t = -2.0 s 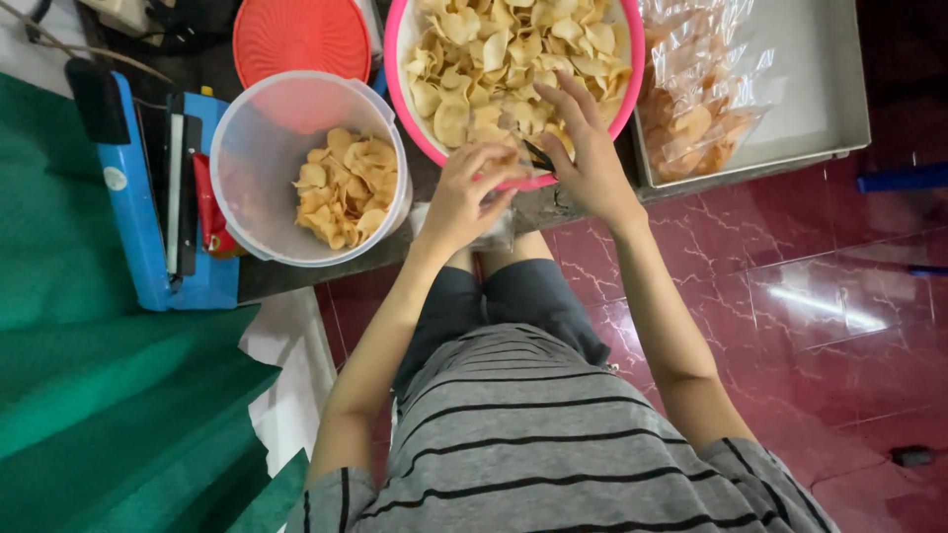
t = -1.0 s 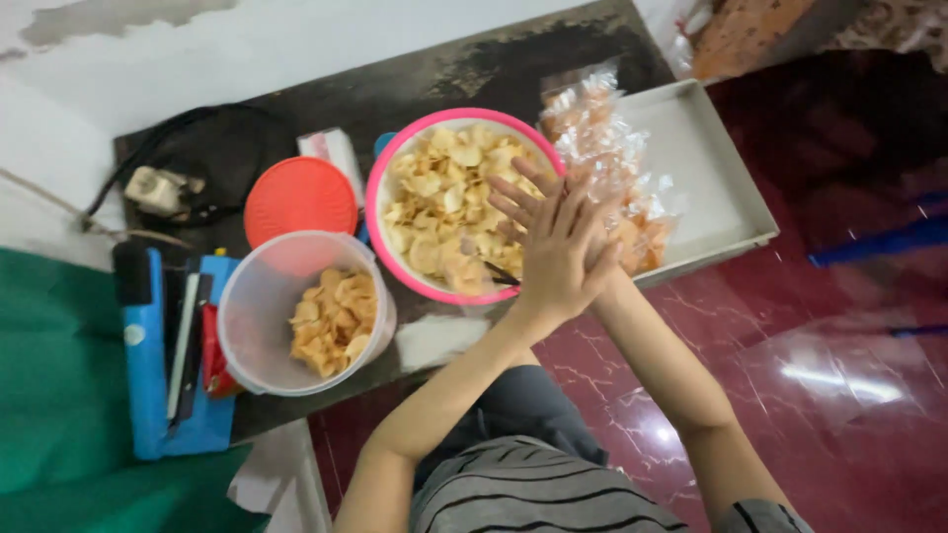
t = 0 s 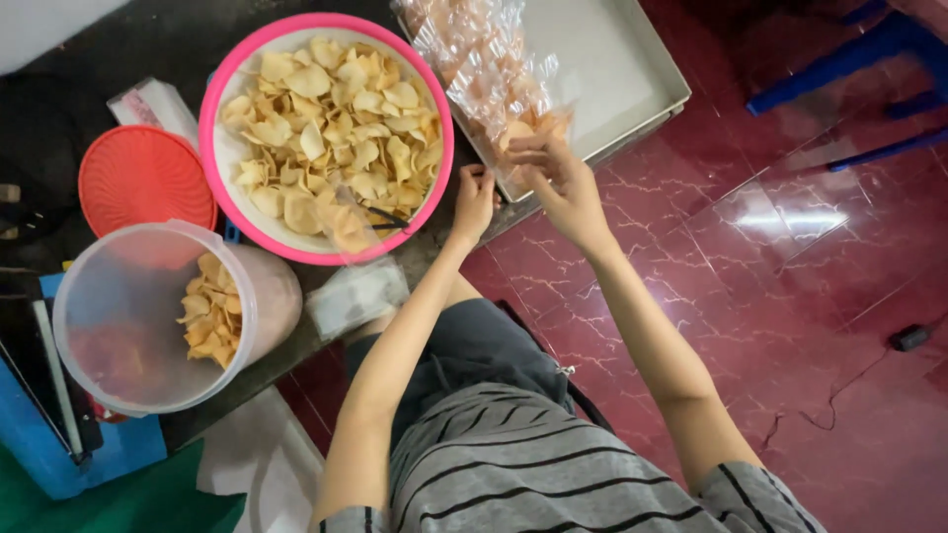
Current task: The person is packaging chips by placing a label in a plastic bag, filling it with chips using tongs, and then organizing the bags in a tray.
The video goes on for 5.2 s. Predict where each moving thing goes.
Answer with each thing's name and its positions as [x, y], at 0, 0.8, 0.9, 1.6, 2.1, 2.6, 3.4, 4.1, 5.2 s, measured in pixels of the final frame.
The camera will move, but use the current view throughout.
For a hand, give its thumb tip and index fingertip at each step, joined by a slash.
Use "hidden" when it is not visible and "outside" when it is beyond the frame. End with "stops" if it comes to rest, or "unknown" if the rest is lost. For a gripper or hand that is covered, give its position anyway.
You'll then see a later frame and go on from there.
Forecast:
metal tray with bagged chips: [551, 71] [551, 71] [551, 71] [582, 64] [575, 62] [574, 59] [581, 63] [583, 69] [556, 67]
left hand: [490, 171]/[484, 169] [534, 167]/[529, 175] [533, 172]/[527, 170] [499, 120]/[486, 124] [498, 122]/[487, 124] [498, 124]/[488, 126] [518, 144]/[508, 145] [483, 129]/[473, 127] [510, 175]/[492, 179]
right hand: [526, 169]/[515, 147] [557, 165]/[546, 143] [551, 168]/[539, 147] [532, 186]/[510, 165] [537, 177]/[519, 160] [536, 176]/[517, 168] [559, 180]/[545, 173] [581, 189]/[575, 199] [617, 170]/[613, 185]

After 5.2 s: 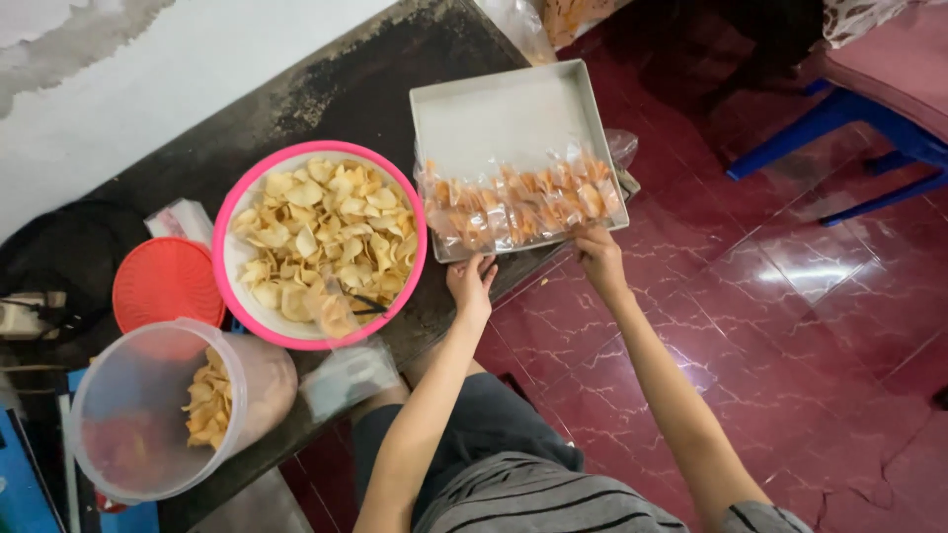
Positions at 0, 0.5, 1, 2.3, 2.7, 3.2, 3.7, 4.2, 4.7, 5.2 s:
left hand: [483, 254]/[468, 258] [448, 260]/[441, 252] [450, 250]/[447, 248] [472, 232]/[474, 234] [470, 224]/[472, 225] [478, 244]/[476, 243] [462, 243]/[467, 231] [475, 234]/[474, 220] [520, 246]/[517, 245] [517, 260]/[519, 247]
right hand: [579, 243]/[576, 257] [590, 237]/[589, 254] [494, 269]/[490, 273] [540, 260]/[517, 263] [540, 262]/[517, 262] [552, 243]/[539, 251] [591, 233]/[575, 228] [569, 239]/[582, 218] [615, 213]/[629, 185] [505, 261]/[498, 239]

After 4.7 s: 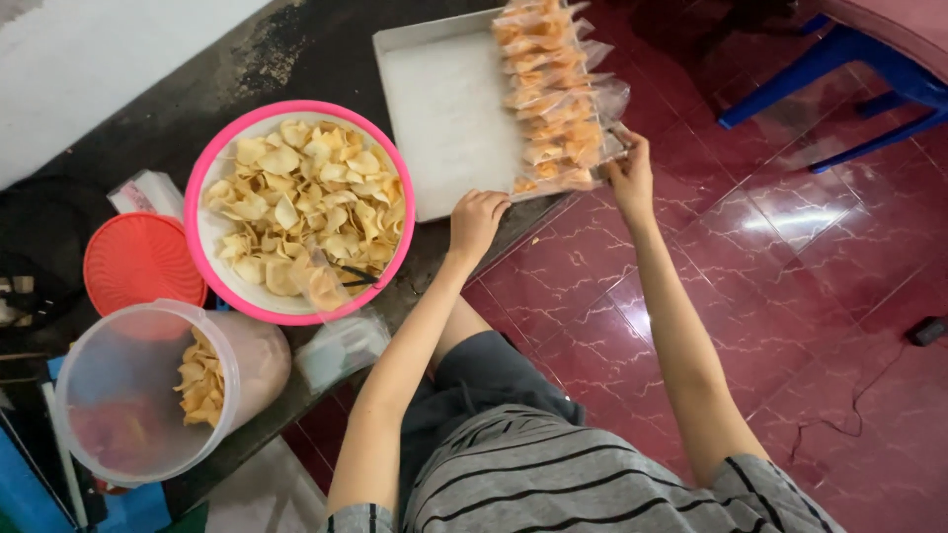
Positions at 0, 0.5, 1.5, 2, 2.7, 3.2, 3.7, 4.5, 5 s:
metal tray with bagged chips: [486, 107] [493, 115] [476, 127] [470, 146] stops
small clear bag of chips: [324, 286] [324, 286] [324, 286] [324, 286] [324, 286] [324, 286] [329, 277] [451, 221] [485, 230]
left hand: [511, 203]/[508, 202] [508, 218]/[511, 204] [501, 229]/[509, 225] [492, 224]/[492, 202] [338, 394]/[325, 346] [259, 417]/[259, 387] [333, 322]/[324, 298] [392, 253]/[421, 226] [458, 244]/[468, 220]
right hand: [609, 164]/[624, 132] [496, 220]/[488, 196] [511, 218]/[491, 206] [503, 229]/[496, 200] [310, 343]/[285, 316] [270, 318]/[257, 282] [335, 314]/[298, 299] [421, 229]/[423, 227] [474, 224]/[469, 225]

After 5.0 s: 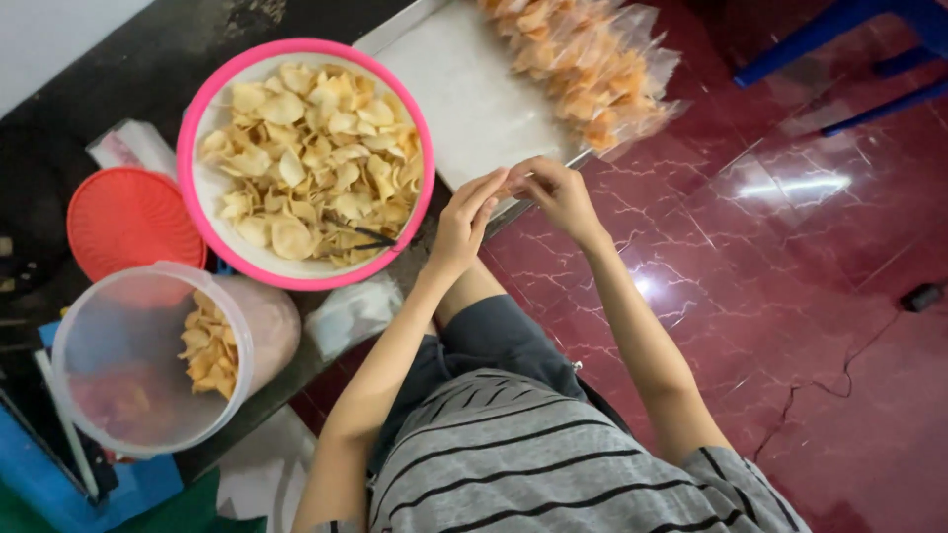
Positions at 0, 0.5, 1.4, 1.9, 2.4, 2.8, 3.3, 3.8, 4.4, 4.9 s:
small clear bag of chips: [514, 185] [503, 209] [507, 211] [495, 204] [484, 202] stops
left hand: [496, 197]/[508, 171] [500, 226]/[500, 194] [485, 223]/[494, 192] [484, 234]/[488, 192] [469, 291]/[460, 223] [334, 300]/[321, 271] [352, 339]/[334, 307] [358, 320]/[361, 315] [340, 324]/[342, 321] [302, 371]/[299, 357]
right hand: [513, 176]/[508, 177] [515, 214]/[501, 198] [523, 220]/[497, 199] [522, 227]/[499, 196] [478, 209]/[459, 186] [353, 263]/[333, 238] [332, 341]/[318, 342] [333, 334]/[322, 331] [371, 299]/[360, 298] [356, 295]/[346, 294]

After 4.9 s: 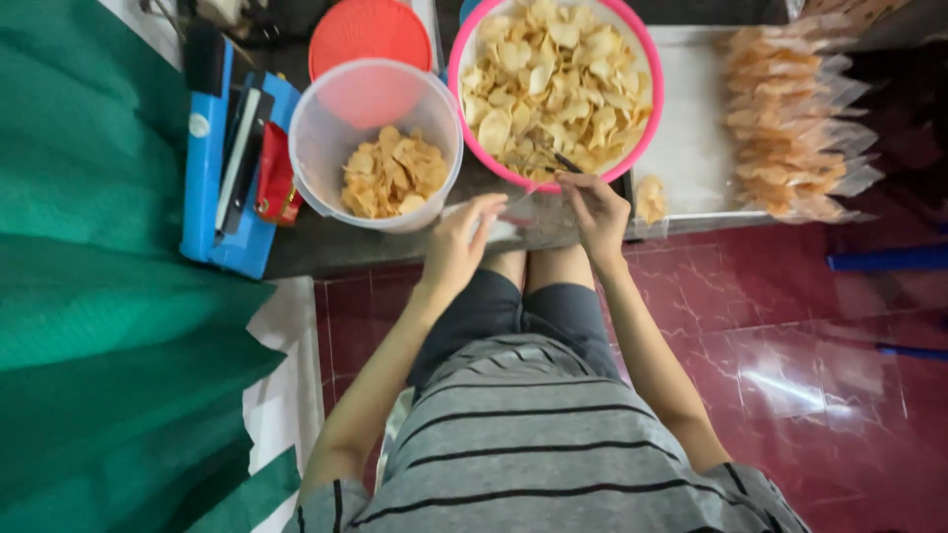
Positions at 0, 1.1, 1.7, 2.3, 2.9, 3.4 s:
empty clear plastic bag: [530, 204] [522, 156] [534, 153] [525, 156] [555, 134] [607, 161]
left hand: [491, 214]/[506, 198] [482, 160]/[453, 113] [486, 156]/[469, 125] [535, 164]/[511, 145] [567, 133]/[549, 101] [617, 174]/[617, 125]
right hand: [564, 184]/[561, 177] [567, 146]/[582, 117] [597, 137]/[607, 113] [551, 196]/[574, 119] [530, 177]/[551, 83] [611, 187]/[617, 117]

